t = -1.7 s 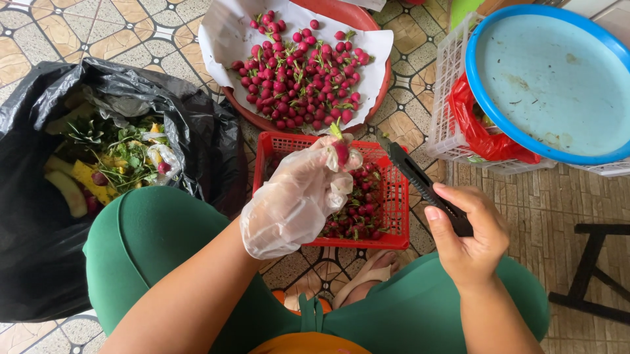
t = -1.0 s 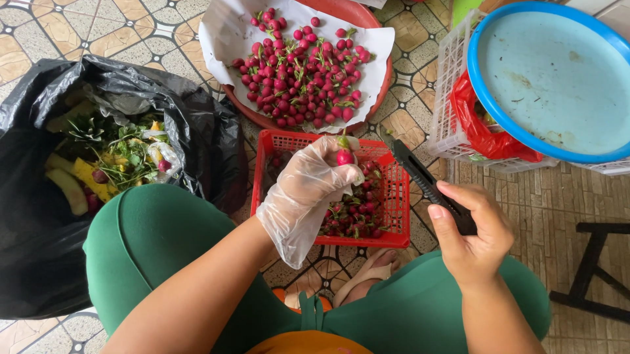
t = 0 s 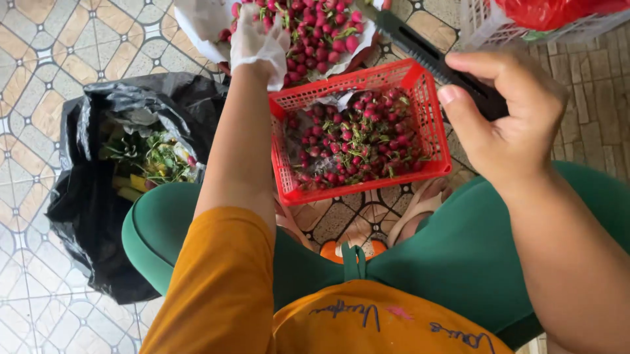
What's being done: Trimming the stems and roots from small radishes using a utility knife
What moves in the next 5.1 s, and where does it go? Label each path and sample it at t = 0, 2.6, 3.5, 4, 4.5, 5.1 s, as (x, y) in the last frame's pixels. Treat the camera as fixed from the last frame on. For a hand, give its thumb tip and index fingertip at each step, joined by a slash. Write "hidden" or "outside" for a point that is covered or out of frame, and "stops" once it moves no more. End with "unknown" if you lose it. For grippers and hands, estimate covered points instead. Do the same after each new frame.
black utility knife: (435, 64) (476, 89) (474, 83) (423, 58) (484, 103) (410, 89)
small red radish with green stem: hidden hidden hidden (339, 139) (296, 140) (309, 132)
left hand: (248, 13)/(256, 19) (346, 168)/(343, 171) (336, 186)/(337, 177) (340, 132)/(347, 139) (297, 155)/(305, 121) (293, 126)/(309, 99)
right hand: (450, 81)/(456, 60) (462, 89)/(476, 91) (462, 87)/(481, 94) (442, 78)/(445, 61) (517, 143)/(516, 104) (428, 108)/(419, 82)

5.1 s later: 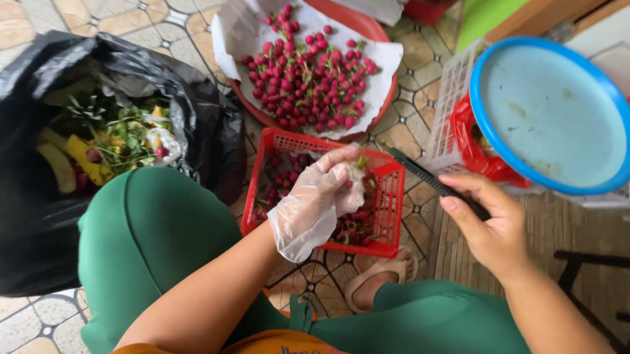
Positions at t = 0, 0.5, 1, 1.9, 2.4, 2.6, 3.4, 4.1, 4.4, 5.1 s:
black utility knife: (435, 183) (438, 179) (427, 190) (410, 198) (410, 195) (416, 195) (416, 198) (421, 194) (414, 195) (414, 194)
small red radish with green stem: (348, 179) (355, 169) (350, 173) (342, 166) (340, 165) (339, 165) (343, 168) (339, 166) (342, 169) (346, 171)
left hand: (344, 170)/(354, 154) (369, 178)/(359, 142) (362, 186)/(353, 154) (349, 182)/(342, 149) (348, 180)/(344, 148) (347, 180)/(341, 149) (349, 186)/(358, 153) (345, 170)/(361, 162) (333, 169)/(346, 173) (330, 172)/(352, 151)
right hand: (443, 201)/(443, 181) (450, 197)/(450, 178) (440, 210)/(440, 187) (428, 216)/(424, 196) (427, 214)/(425, 193) (432, 213)/(429, 193) stops

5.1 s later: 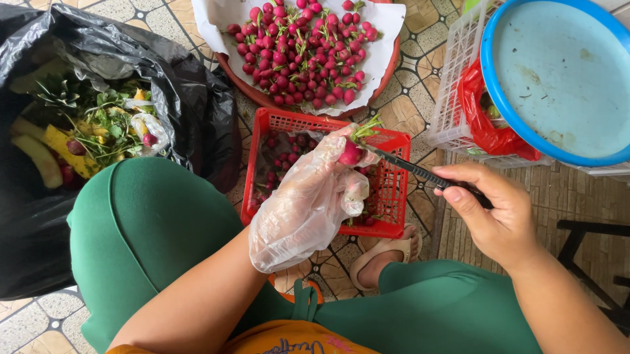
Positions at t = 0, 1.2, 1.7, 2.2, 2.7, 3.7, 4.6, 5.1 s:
small red radish with green stem: (350, 152) (352, 151) (349, 151) (352, 152) (354, 152) (351, 150) (351, 152) (337, 153)
left hand: (333, 155)/(356, 129) (340, 148)/(348, 136) (347, 151)/(348, 136) (349, 155)/(356, 137) (361, 164)/(347, 142) (353, 160)/(347, 137) (354, 162)/(347, 140) (322, 149)/(335, 164)
right hand: (450, 191)/(440, 173) (446, 189)/(437, 171) (444, 190)/(438, 171) (453, 183)/(443, 165) (452, 180)/(439, 167) (456, 176)/(445, 165) (457, 178)/(447, 169) (461, 181)/(452, 167)

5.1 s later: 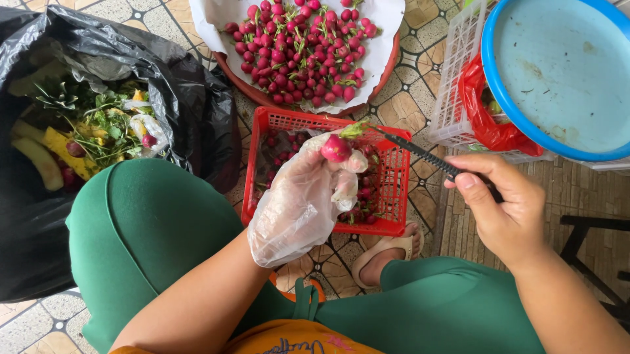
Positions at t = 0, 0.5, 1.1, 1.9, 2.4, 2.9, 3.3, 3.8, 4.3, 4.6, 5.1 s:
black utility knife: (435, 161) (431, 170) (428, 165) (420, 167) (423, 165) (417, 164) (419, 164) (417, 166) (414, 164) (413, 163) (432, 162)
small red radish with green stem: (337, 148) (333, 150) (339, 152) (335, 151) (332, 151) (334, 152) (336, 153) (337, 148) (336, 151) (329, 153) (348, 160)
left hand: (322, 145)/(335, 160) (324, 140)/(340, 152) (325, 149)/(348, 160) (325, 152)/(326, 161) (323, 152)/(325, 163) (326, 151)/(339, 164) (330, 151)/(351, 143) (320, 134)/(348, 143) (324, 145)/(333, 158) (321, 142)/(344, 144) (341, 156)/(369, 136)
right hand: (463, 176)/(454, 162) (456, 182)/(445, 168) (453, 178)/(442, 164) (447, 179)/(439, 167) (444, 178)/(436, 164) (443, 177)/(432, 163) (444, 178)/(434, 166) (440, 180)/(433, 166) (442, 178)/(434, 166) (442, 177)/(433, 163) (457, 178)/(445, 164)

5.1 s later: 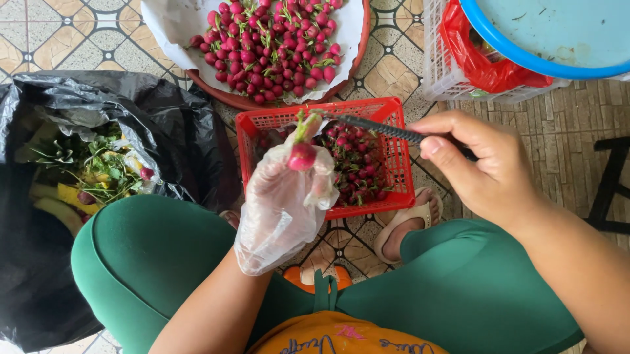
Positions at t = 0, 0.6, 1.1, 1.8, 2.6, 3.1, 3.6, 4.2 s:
black utility knife: (399, 133) (401, 124) (397, 125) (400, 138) (410, 144) (424, 142) (433, 163) (434, 171)
small red radish with green stem: (301, 155) (326, 159) (325, 157) (301, 150) hidden hidden hidden hidden
left hand: (291, 154)/(319, 125) (319, 153)/(335, 124) (352, 157)/(351, 130) (280, 135)/(324, 129) (256, 59)/(281, 83) unknown
right hand: (427, 144)/(414, 131) (422, 136)/(412, 123) (420, 135)/(409, 124) (431, 142)/(417, 137) (440, 146)/(428, 145) (445, 143)/(433, 136) (450, 163)/(438, 156) (451, 171)/(440, 162)

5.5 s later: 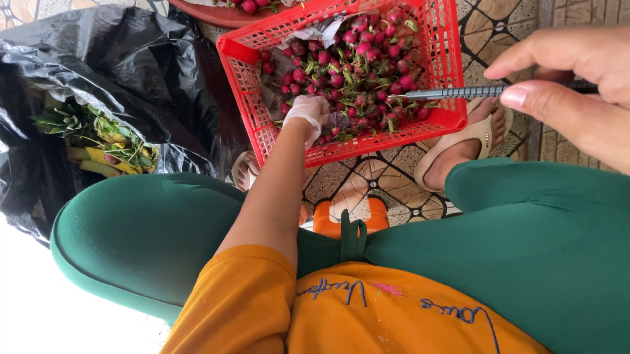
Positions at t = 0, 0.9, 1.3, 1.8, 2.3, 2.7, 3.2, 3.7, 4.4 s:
black utility knife: (477, 92) (484, 94) (486, 95) (490, 91) (491, 92) (495, 92) (495, 91) (495, 92) (487, 95)
left hand: (322, 107)/(315, 103) (315, 110)/(337, 109) (329, 109)/(333, 95) (330, 122)/(340, 104) (341, 126)/(335, 118) (339, 102)/(334, 104) (310, 117)/(306, 113) (330, 132)/(329, 133) (354, 125)/(344, 129)
right hand: (508, 93)/(487, 75) (510, 96)/(487, 77) (511, 97)/(491, 77) (513, 94)/(494, 76) (517, 92)/(497, 78) (519, 94)/(501, 79) (519, 94)/(504, 80) (515, 93)/(499, 77) (507, 96)/(494, 88)

